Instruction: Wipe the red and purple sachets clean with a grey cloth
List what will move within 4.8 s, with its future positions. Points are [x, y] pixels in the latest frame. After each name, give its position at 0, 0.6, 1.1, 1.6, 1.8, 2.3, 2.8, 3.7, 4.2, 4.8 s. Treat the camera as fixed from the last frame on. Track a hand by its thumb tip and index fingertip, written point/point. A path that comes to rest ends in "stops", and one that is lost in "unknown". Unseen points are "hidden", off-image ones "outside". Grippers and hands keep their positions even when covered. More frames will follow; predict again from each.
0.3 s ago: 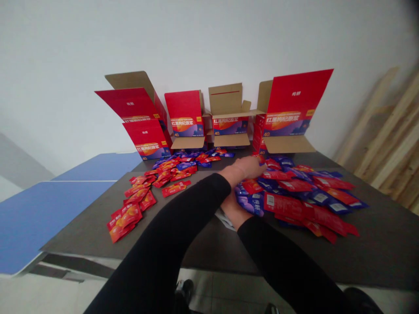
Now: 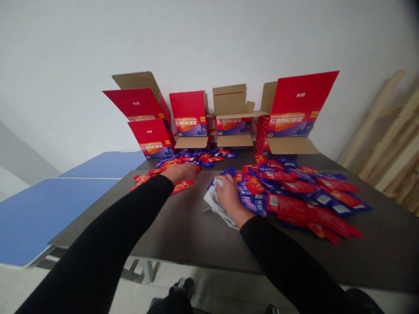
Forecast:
grey cloth: [217, 202] [218, 203] [218, 203] [210, 215] [209, 216] [213, 211] [219, 205] [209, 217] [213, 209] [220, 204]
red sachet: [183, 186] [185, 178] [196, 184] [196, 185] [196, 185] [200, 192] [203, 196] [204, 186] [204, 194] [204, 195]
right hand: [219, 183]/[214, 179] [219, 183]/[215, 179] [218, 183]/[212, 179] [203, 203]/[193, 199] [204, 201]/[193, 203] [211, 192]/[201, 189] [219, 186]/[211, 180] [204, 200]/[195, 202] [213, 190]/[203, 187] [219, 184]/[213, 178]

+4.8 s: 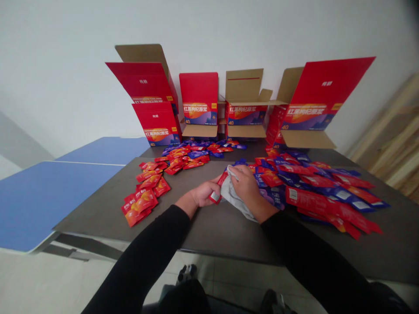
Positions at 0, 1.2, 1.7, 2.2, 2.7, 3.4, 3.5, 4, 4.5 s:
grey cloth: [233, 195] [231, 196] [226, 202] [230, 198] [238, 192] [222, 206] [223, 205] [232, 196] [234, 193]
red sachet: [219, 186] [207, 172] [211, 173] [218, 180] [221, 185] [215, 174] [218, 174] [218, 190] [219, 185]
left hand: [220, 197]/[235, 174] [204, 166]/[209, 162] [210, 166]/[220, 164] [222, 173]/[227, 168] [225, 179]/[229, 174] [213, 166]/[225, 173] [216, 168]/[227, 176] [228, 174]/[236, 174] [225, 179]/[230, 174]
right hand: [233, 174]/[226, 168] [231, 175]/[226, 171] [220, 189]/[213, 185] [228, 180]/[219, 176] [239, 170]/[233, 165] [216, 192]/[207, 193] [218, 189]/[209, 188] [231, 174]/[227, 170] [236, 170]/[233, 168]

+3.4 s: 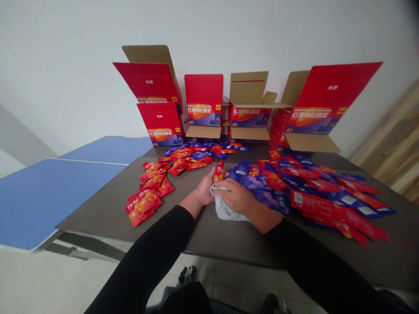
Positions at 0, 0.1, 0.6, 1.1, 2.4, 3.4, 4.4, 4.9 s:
grey cloth: [226, 208] [227, 207] [236, 198] [238, 195] hidden [231, 195] stops
red sachet: [219, 175] [222, 175] [222, 192] [223, 186] [293, 159] hidden hidden hidden
red sachet: hidden hidden hidden hidden [205, 160] [205, 160] [212, 159] [215, 177]
left hand: [217, 167]/[230, 175] [220, 169]/[231, 178] [232, 176]/[240, 176] [229, 181]/[234, 175] [286, 160]/[293, 164] [204, 166]/[197, 159] [217, 163]/[206, 155] [217, 188]/[207, 173]
right hand: [220, 193]/[211, 194] [222, 191]/[213, 190] [235, 175]/[232, 172] [240, 172]/[237, 169] unknown

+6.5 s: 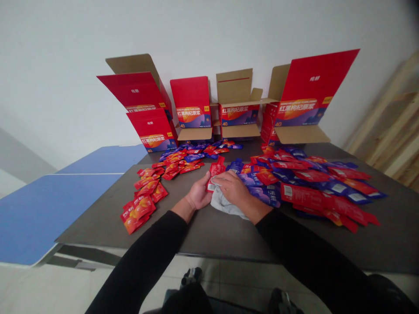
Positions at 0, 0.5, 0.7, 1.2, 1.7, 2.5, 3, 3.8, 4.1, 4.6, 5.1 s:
grey cloth: [223, 202] [229, 195] [233, 194] [222, 202] [221, 205] [234, 192] [231, 192] [222, 203] [224, 202] [228, 195] [229, 194]
red sachet: [215, 174] [218, 181] [218, 184] [208, 177] [214, 174] [217, 184] [203, 172] [209, 172] [213, 177] [214, 187] [212, 180]
left hand: [211, 172]/[224, 176] [216, 176]/[223, 180] [217, 178]/[223, 180] [206, 169]/[218, 172] [215, 173]/[222, 180] [217, 178]/[223, 184] [207, 173]/[207, 166] [209, 168]/[216, 165] [213, 172]/[218, 170] [218, 176]/[224, 177] [210, 170]/[222, 173]
right hand: [219, 183]/[210, 183] [229, 175]/[220, 170] [233, 171]/[226, 167] [220, 185]/[211, 179] [215, 187]/[206, 188] [234, 169]/[230, 164] [230, 171]/[227, 166] [215, 191]/[207, 193] [217, 185]/[209, 186] [227, 176]/[218, 173] [228, 177]/[219, 170]

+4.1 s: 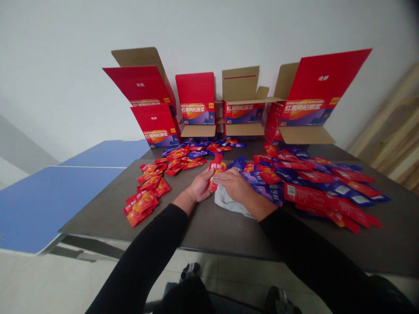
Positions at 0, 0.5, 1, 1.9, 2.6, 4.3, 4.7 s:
grey cloth: [226, 199] [231, 193] [231, 192] [229, 198] [237, 194] hidden hidden
red sachet: [216, 174] [217, 184] [215, 177] [217, 183] [220, 184] [290, 154] hidden
left hand: [217, 169]/[221, 167] [221, 173]/[227, 174] [213, 167]/[225, 171] [213, 166]/[232, 176] [220, 192]/[229, 180] [293, 153]/[292, 155] unknown
right hand: [220, 182]/[212, 183] [231, 173]/[222, 170] [232, 175]/[223, 168] [222, 180]/[212, 179] [235, 170]/[228, 165] unknown

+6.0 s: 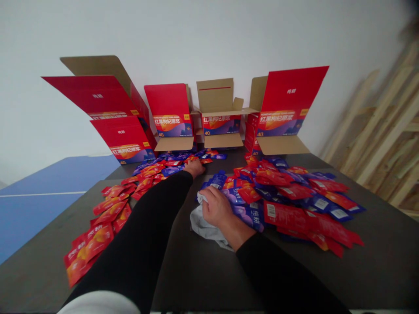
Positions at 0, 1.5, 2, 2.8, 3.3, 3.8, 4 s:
grey cloth: [206, 224] [204, 222] [202, 226] [206, 223] [215, 215] [196, 231] [196, 232]
red sachet: [204, 161] [179, 197] [182, 194] [193, 201] [195, 204] [186, 197] [190, 197]
left hand: [204, 169]/[199, 163] [172, 186]/[176, 186] [175, 188]/[187, 185] [190, 191]/[202, 195] [192, 194]/[203, 197] [184, 188]/[196, 190] [187, 189]/[200, 197]
right hand: [205, 202]/[197, 196] [205, 200]/[196, 193] [199, 206]/[191, 198] [202, 199]/[193, 196] [214, 187]/[209, 182] [189, 217]/[180, 216] [187, 217]/[179, 220]

